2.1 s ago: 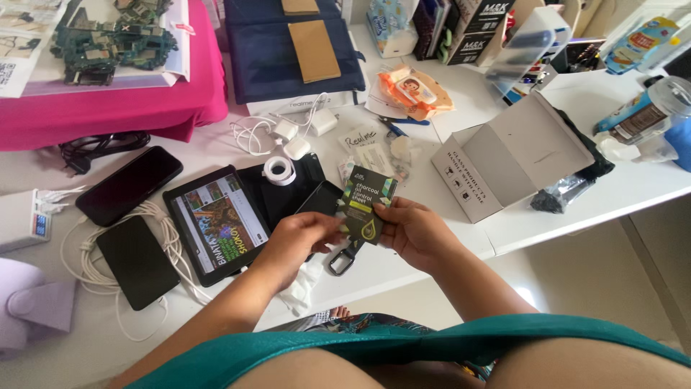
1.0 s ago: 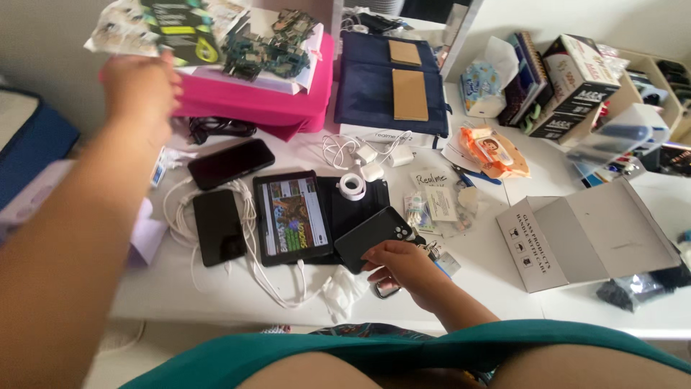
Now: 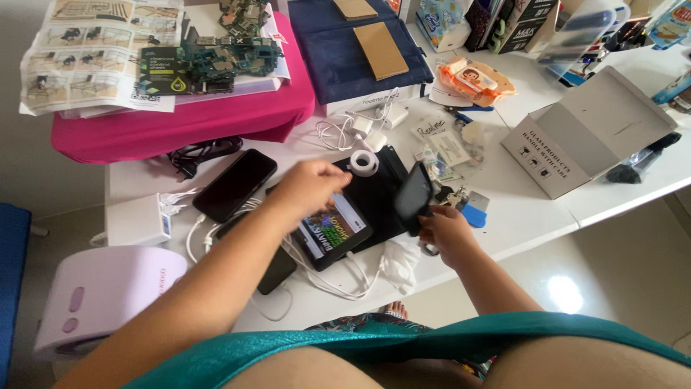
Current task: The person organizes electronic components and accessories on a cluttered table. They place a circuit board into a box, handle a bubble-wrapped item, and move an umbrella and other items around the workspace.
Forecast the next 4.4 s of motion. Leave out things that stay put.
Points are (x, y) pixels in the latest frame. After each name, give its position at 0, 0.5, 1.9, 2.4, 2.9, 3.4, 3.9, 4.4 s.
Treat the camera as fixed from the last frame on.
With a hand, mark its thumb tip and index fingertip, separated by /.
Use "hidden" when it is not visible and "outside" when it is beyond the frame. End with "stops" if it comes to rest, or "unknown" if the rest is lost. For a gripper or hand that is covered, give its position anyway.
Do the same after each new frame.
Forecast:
black phone case: (413, 198) (441, 198) (392, 191) stops
blue-handled metal scraper: (474, 211) (474, 211) (482, 206) (487, 212) (486, 207) (483, 179) (511, 197) (495, 192)
left hand: (349, 178)/(345, 184) (436, 204)/(433, 211) (307, 110)/(287, 85) (223, 99)/(209, 41) (223, 89)/(201, 33) (231, 85)/(205, 56) (226, 92)/(194, 49) (233, 94)/(188, 48)
right hand: (422, 216)/(427, 208) (455, 220)/(442, 202) (481, 202)/(488, 191) (494, 207)/(497, 199) (496, 200)/(499, 192) (499, 172)/(502, 161) (527, 192)/(533, 179) (513, 187)/(516, 175)

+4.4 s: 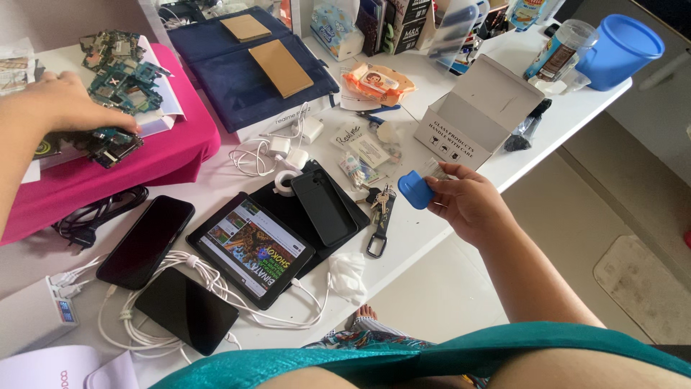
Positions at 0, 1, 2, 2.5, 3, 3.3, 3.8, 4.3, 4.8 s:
blue-handled metal scraper: (420, 186) (562, 228) outside outside hidden hidden hidden hidden hidden
large stack of green circuit boards: (119, 110) (271, 113) (630, 157) outside outside outside (533, 152) (462, 105) (470, 101)
left hand: (131, 135)/(60, 91) (261, 132)/(253, 133) (564, 157)/(536, 149) (658, 170)/(632, 164) outside/(671, 184) (616, 194)/(577, 188) (466, 163)/(442, 159) (415, 126)/(415, 128) (427, 123)/(419, 130)
right hand: (434, 178)/(435, 166) (605, 226)/(589, 214) outside outside outside (648, 170)/(595, 186) (490, 162)/(458, 152) (480, 116)/(454, 104) (464, 101)/(443, 94)

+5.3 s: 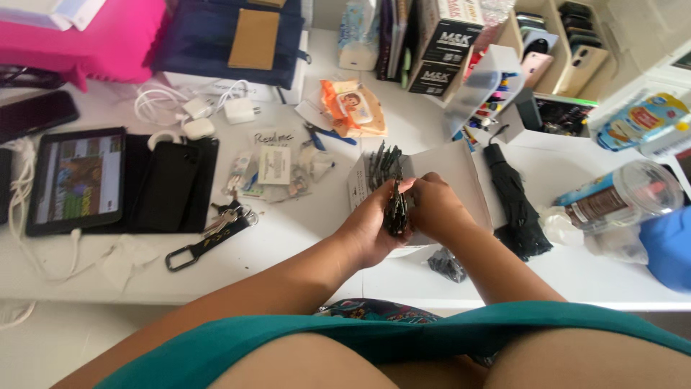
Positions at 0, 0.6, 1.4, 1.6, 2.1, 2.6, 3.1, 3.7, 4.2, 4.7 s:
large stack of green circuit boards: (391, 189) (405, 195) (398, 193) (399, 191) (405, 196) (404, 197) (397, 204) hidden hidden hidden
left hand: (400, 181)/(409, 185) (412, 181)/(416, 196) (393, 207)/(400, 209) (394, 205)/(401, 209) (395, 210)/(401, 213) (399, 206)/(400, 214) (375, 165)/(374, 183) (118, 109)/(128, 116) (3, 71)/(34, 80) (38, 83)/(55, 92)
right hand: (412, 214)/(406, 195) (433, 164)/(419, 188) (404, 210)/(413, 201) (403, 216)/(412, 194) (419, 223)/(418, 212) (420, 226)/(415, 218) (403, 206)/(400, 197) (173, 113)/(191, 89) outside outside

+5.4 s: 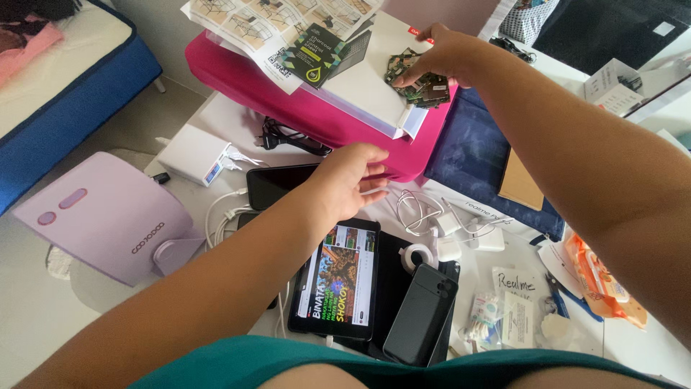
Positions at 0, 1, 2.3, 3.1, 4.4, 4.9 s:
small stack of circuit boards: (418, 80) (437, 188) outside outside outside outside
left hand: (383, 152)/(381, 157) (422, 196)/(420, 193) outside outside outside outside
right hand: (403, 87)/(419, 42) (452, 176)/(446, 165) outside outside outside outside

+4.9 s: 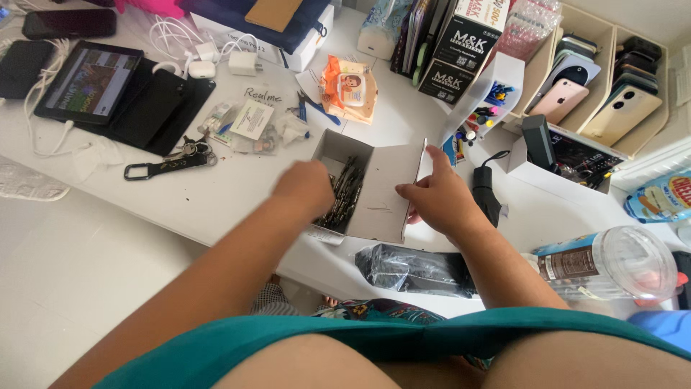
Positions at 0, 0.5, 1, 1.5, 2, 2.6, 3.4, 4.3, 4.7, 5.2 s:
white cardboard box with lid: (362, 189) (360, 190) (323, 189) stops
labeled bubble wrap pouch: (254, 116) (254, 116) (251, 119) (242, 104) (220, 75) (182, 26) (153, 4) outside outside outside
left hand: (316, 192)/(315, 186) (254, 163)/(255, 152) (258, 149)/(224, 137) (236, 131)/(230, 135) (161, 94)/(184, 106) (115, 44)/(161, 56) outside outside outside outside
right hand: (400, 190)/(428, 149) (413, 189)/(441, 144) (310, 139)/(319, 128) (254, 149)/(264, 149) (228, 63)/(224, 60) outside (197, 56)/(195, 43) outside outside outside

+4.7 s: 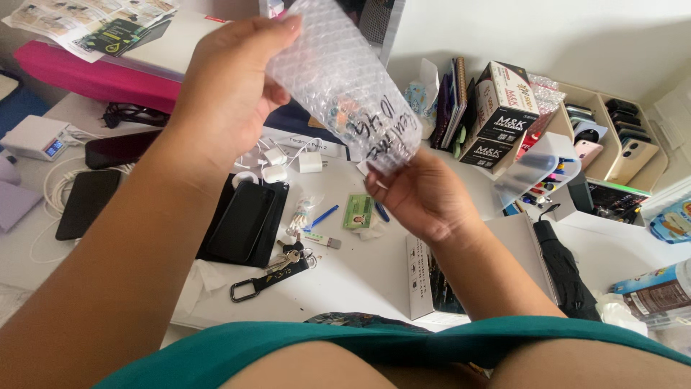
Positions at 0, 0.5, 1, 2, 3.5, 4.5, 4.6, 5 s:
labeled bubble wrap pouch: (345, 89) (348, 111) (371, 147) (417, 81) (379, 144) (395, 135) (390, 136) (389, 161)
left hand: (291, 27)/(293, 35) (286, 72)/(290, 77) (319, 163)/(329, 171) (354, 25)/(364, 4) (323, 162)/(330, 153) (317, 134)/(327, 141) (321, 135)/(329, 142) (323, 145)/(337, 146)
right hand: (402, 139)/(384, 134) (419, 138)/(403, 130) (416, 135)/(407, 110) (450, 150)/(424, 125) (430, 153)/(413, 155) (430, 138)/(416, 131) (421, 142)/(406, 133) (421, 161)/(404, 151)

